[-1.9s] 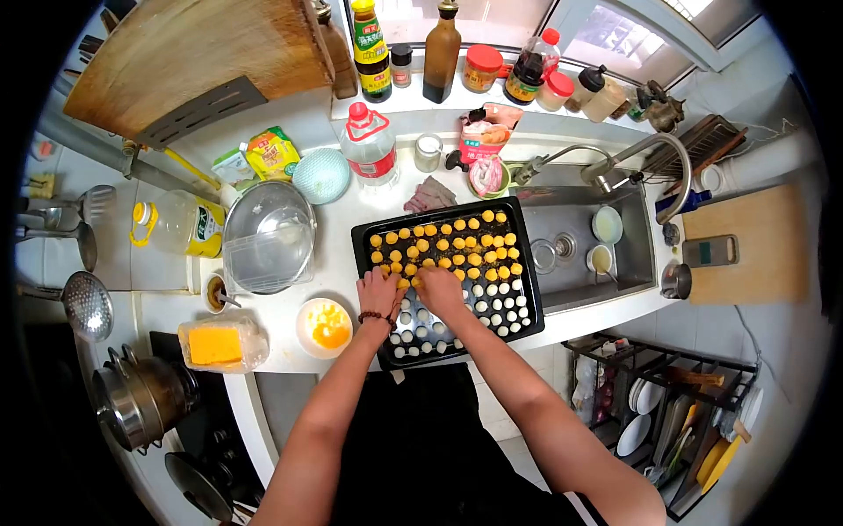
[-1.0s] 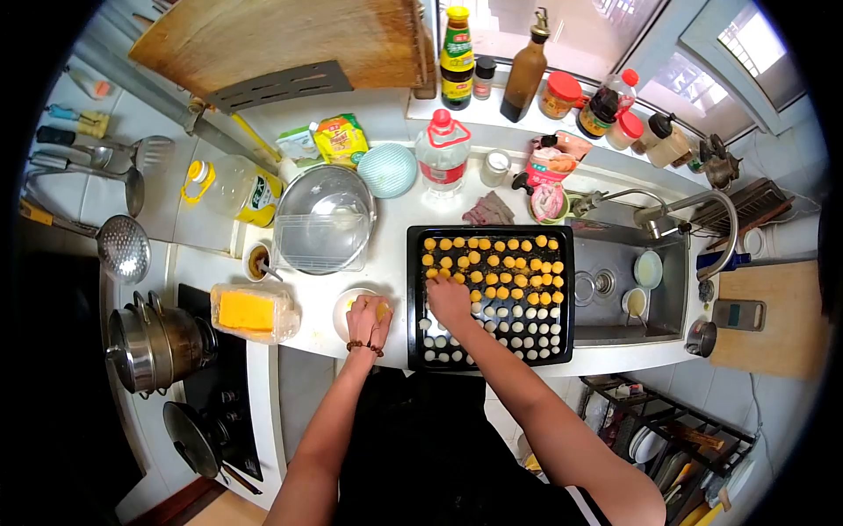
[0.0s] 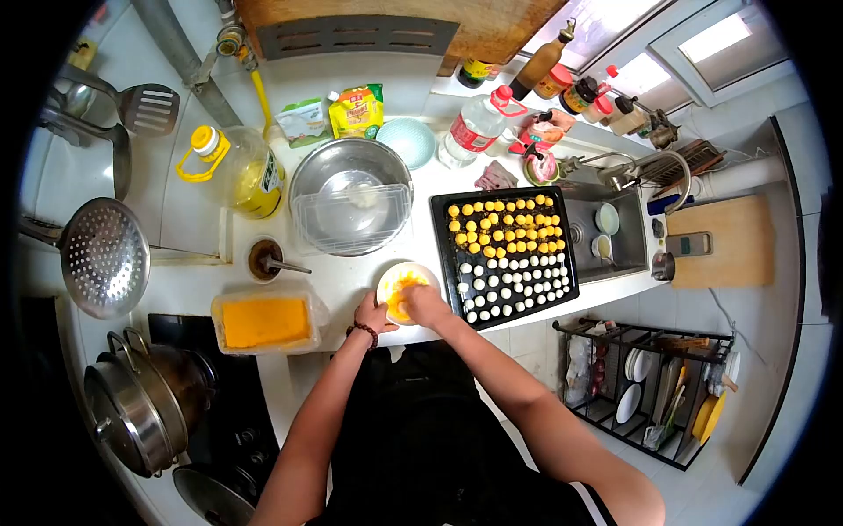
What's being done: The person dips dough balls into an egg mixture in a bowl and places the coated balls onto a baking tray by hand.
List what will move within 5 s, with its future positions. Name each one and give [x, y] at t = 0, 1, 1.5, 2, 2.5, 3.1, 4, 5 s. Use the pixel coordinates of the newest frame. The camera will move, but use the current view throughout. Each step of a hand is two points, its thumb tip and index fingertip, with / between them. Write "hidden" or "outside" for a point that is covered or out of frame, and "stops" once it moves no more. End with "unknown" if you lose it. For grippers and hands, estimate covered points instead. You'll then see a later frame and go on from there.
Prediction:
right hand: [406, 302]/[407, 296] [402, 295]/[404, 280] [388, 298]/[386, 283] [406, 299]/[402, 281] [397, 310]/[390, 301] [393, 303]/[389, 297] [407, 300]/[407, 287] [411, 302]/[405, 292]

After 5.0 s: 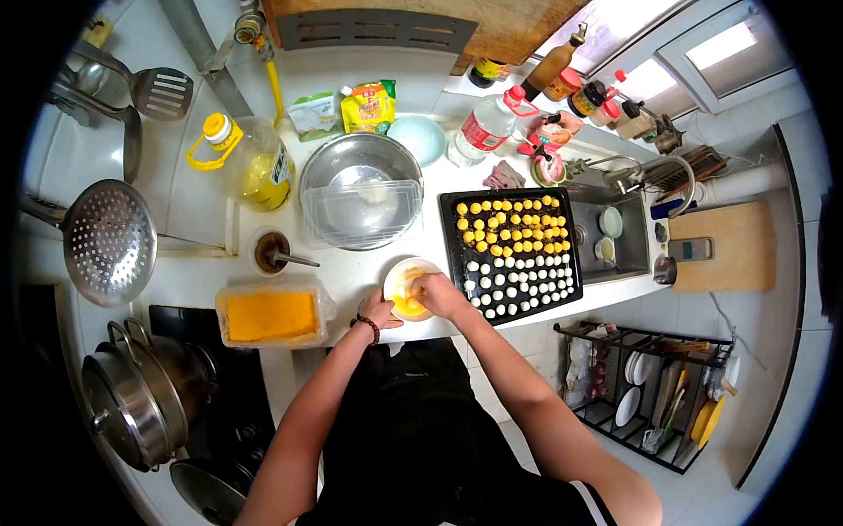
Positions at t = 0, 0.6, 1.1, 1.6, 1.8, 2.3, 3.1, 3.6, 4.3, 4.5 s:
small dough ball: hidden hidden [375, 294] [447, 278] [463, 261] [470, 250] stops
small dough ball: hidden [409, 288] [408, 296] [458, 275] [483, 260] [479, 252] stops
small dough ball: hidden hidden hidden hidden hidden hidden [480, 264] [433, 294] hidden hidden
small dough ball: hidden hidden hidden hidden hidden hidden [494, 263] [461, 277] hidden hidden
left hand: [393, 299]/[393, 287] [391, 293]/[384, 285] [386, 290]/[379, 285] [458, 267]/[453, 266] [473, 254]/[468, 252] [477, 249]/[471, 240] [480, 269]/[474, 258] [437, 295]/[426, 285] [393, 296]/[389, 287] [393, 296]/[388, 288]
right hand: [419, 299]/[413, 288] [417, 306]/[414, 293] [413, 304]/[410, 292] [466, 278]/[465, 264] [492, 261]/[491, 245] [498, 258]/[493, 244] [497, 268]/[492, 259] [469, 283]/[461, 271] [414, 298]/[412, 285] [406, 302]/[401, 286]

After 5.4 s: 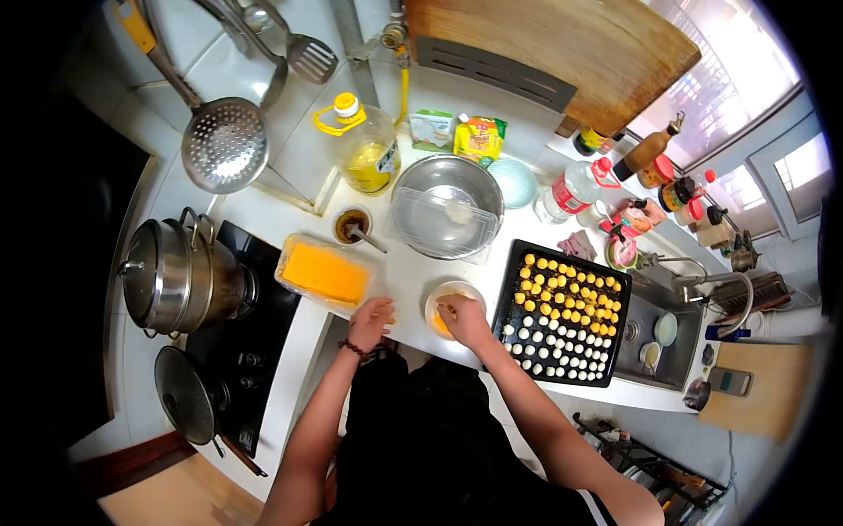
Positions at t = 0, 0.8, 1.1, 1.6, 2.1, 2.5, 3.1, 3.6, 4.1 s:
left hand: [390, 307]/[390, 300] [321, 257]/[324, 251] [323, 256]/[330, 255] [320, 255]/[328, 254] [329, 258]/[337, 257] [420, 276]/[429, 276] [448, 305]/[449, 303] [449, 299]/[449, 298] [452, 305]/[455, 300]
right hand: [442, 307]/[440, 297] [339, 266]/[343, 258] [337, 263]/[336, 258] [334, 260]/[331, 256] [346, 263]/[342, 259] [440, 286]/[433, 281] [464, 315]/[463, 311] [468, 301]/[466, 299] [464, 307]/[464, 300]

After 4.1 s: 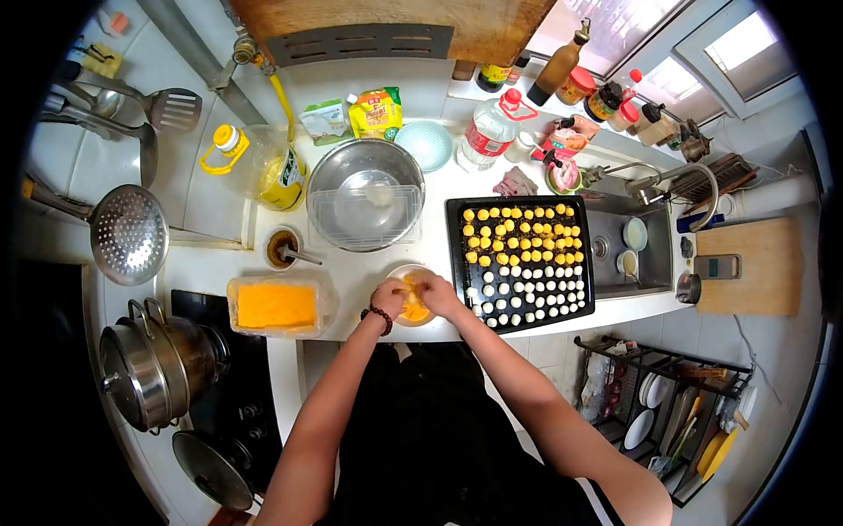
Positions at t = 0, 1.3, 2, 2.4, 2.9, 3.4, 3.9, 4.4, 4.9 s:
small dough ball: hidden [401, 295] [452, 279] [472, 273] stops
small dough ball: hidden [417, 292] [473, 278] [480, 268] hidden hidden hidden hidden hidden
small dough ball: hidden hidden hidden hidden hidden [441, 285] [428, 288] [417, 290] [415, 291]
left hand: [405, 290]/[407, 283] [403, 289]/[400, 286] [455, 281]/[457, 277] [468, 273]/[472, 268] [488, 273]/[483, 270] [428, 286]/[431, 279] [401, 295]/[400, 288] [398, 287]/[406, 280] [401, 294]/[401, 290]
right hand: [416, 288]/[415, 280] [412, 300]/[419, 281] [473, 283]/[478, 271] [481, 276]/[480, 264] [493, 276]/[497, 272] [444, 288]/[444, 277] [419, 303]/[416, 299] [413, 293]/[419, 283] [410, 293]/[414, 287]

